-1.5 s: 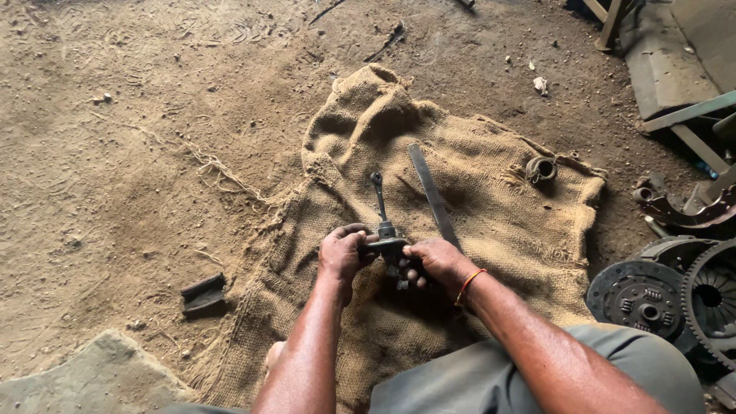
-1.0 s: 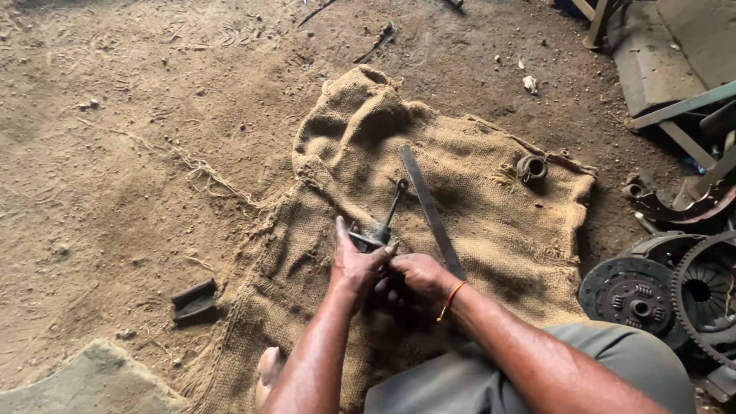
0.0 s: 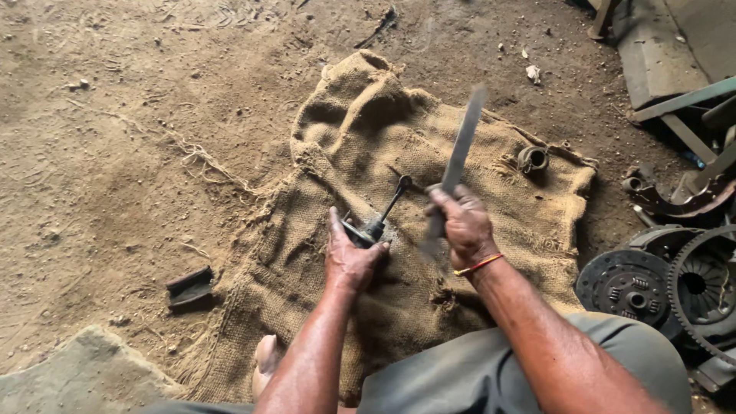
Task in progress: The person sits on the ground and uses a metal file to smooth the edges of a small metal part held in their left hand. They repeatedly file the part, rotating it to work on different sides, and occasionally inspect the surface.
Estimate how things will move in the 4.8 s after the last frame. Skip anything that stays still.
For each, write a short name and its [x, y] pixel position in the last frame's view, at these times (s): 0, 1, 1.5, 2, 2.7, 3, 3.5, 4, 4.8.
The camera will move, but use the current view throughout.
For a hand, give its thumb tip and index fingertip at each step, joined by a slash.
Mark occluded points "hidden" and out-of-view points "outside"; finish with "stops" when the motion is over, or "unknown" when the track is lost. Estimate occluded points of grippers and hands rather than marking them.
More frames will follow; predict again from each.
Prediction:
metal cylinder part with flange and push rod: [368, 235] [382, 233] [384, 232] [381, 233] [376, 231] [376, 232] [361, 222] [359, 212] [366, 214]
left hand: [388, 245]/[325, 205] [407, 250]/[357, 201] [407, 250]/[363, 202] [392, 253]/[359, 203] [380, 258]/[371, 214] [381, 256]/[377, 219] [385, 234]/[351, 209] [371, 234]/[346, 199] [362, 210]/[363, 209]
right hand: [435, 196]/[431, 197] [399, 220]/[397, 223] [406, 207]/[404, 212] [411, 215]/[409, 204] [410, 213]/[401, 197] [412, 207]/[404, 193] [408, 211]/[402, 198] [414, 213]/[403, 197] [413, 200]/[410, 201]

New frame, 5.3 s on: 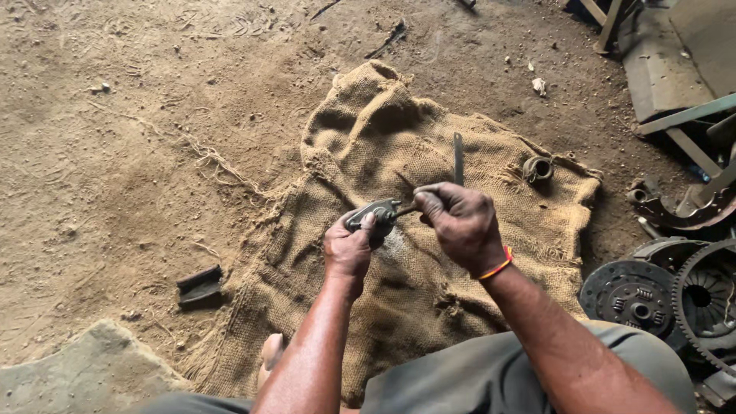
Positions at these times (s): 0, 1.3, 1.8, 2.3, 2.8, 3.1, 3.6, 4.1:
metal cylinder part with flange and push rod: [375, 217] [379, 223] [374, 237] [383, 229] [374, 233] [376, 233] [376, 227] [376, 226]
left hand: [371, 214]/[371, 207] [382, 240]/[381, 206] [352, 233]/[348, 224] [417, 245]/[360, 210] [385, 236]/[344, 228] [386, 233]/[367, 245] [380, 228]/[373, 245] [377, 223]/[373, 240]
right hand: [421, 196]/[416, 195] [412, 229]/[412, 230] [405, 259]/[405, 248] [419, 277]/[411, 286] [411, 259]/[404, 271] [395, 265]/[398, 260] [385, 245]/[391, 239] [402, 236]/[401, 213]

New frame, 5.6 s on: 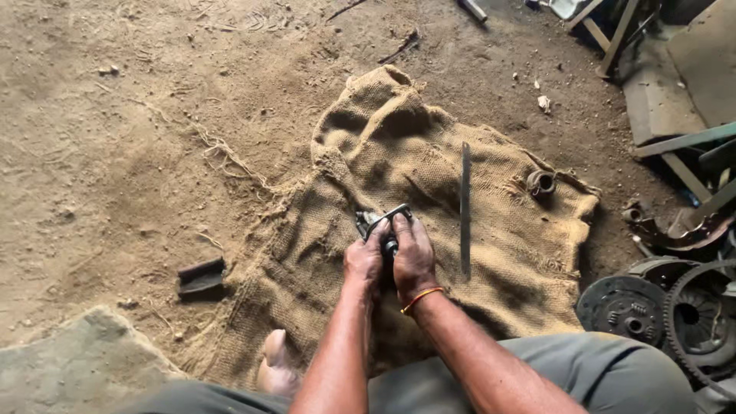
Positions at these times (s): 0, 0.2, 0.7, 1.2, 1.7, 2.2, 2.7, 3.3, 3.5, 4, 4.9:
metal cylinder part with flange and push rod: [386, 225] [383, 218] [383, 221] [382, 220] [384, 220] [383, 224] [386, 225] [395, 226] [396, 228] [406, 239] [374, 238]
left hand: [383, 224]/[388, 233] [377, 221]/[378, 236] [382, 223]/[353, 217] [380, 223]/[357, 214] [370, 221]/[357, 217] [370, 221]/[356, 216] [374, 219]/[339, 213] [389, 232]/[370, 218] [389, 229]/[372, 219] [380, 219]/[357, 214] [330, 206]/[358, 208]
right hand: [402, 213]/[392, 210] [392, 226]/[389, 219] [391, 217]/[392, 210] [399, 209]/[393, 208] [402, 206]/[392, 202] [429, 220]/[416, 218] [418, 229]/[405, 229] [433, 225]/[421, 214] [428, 229]/[421, 217] [429, 230]/[420, 231] [405, 252]/[400, 252]

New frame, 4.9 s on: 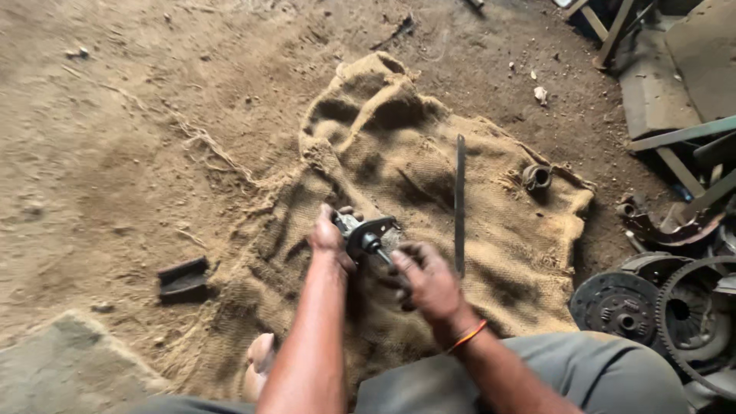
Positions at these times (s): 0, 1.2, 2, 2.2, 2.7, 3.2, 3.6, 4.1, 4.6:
right hand: [399, 254]/[394, 254] [384, 226]/[375, 225] [390, 258]/[389, 258] [388, 272]/[388, 271] [379, 265]/[384, 264] [378, 267]/[383, 255] [384, 265]/[383, 256] [383, 263]/[382, 253] [409, 271]/[402, 270]

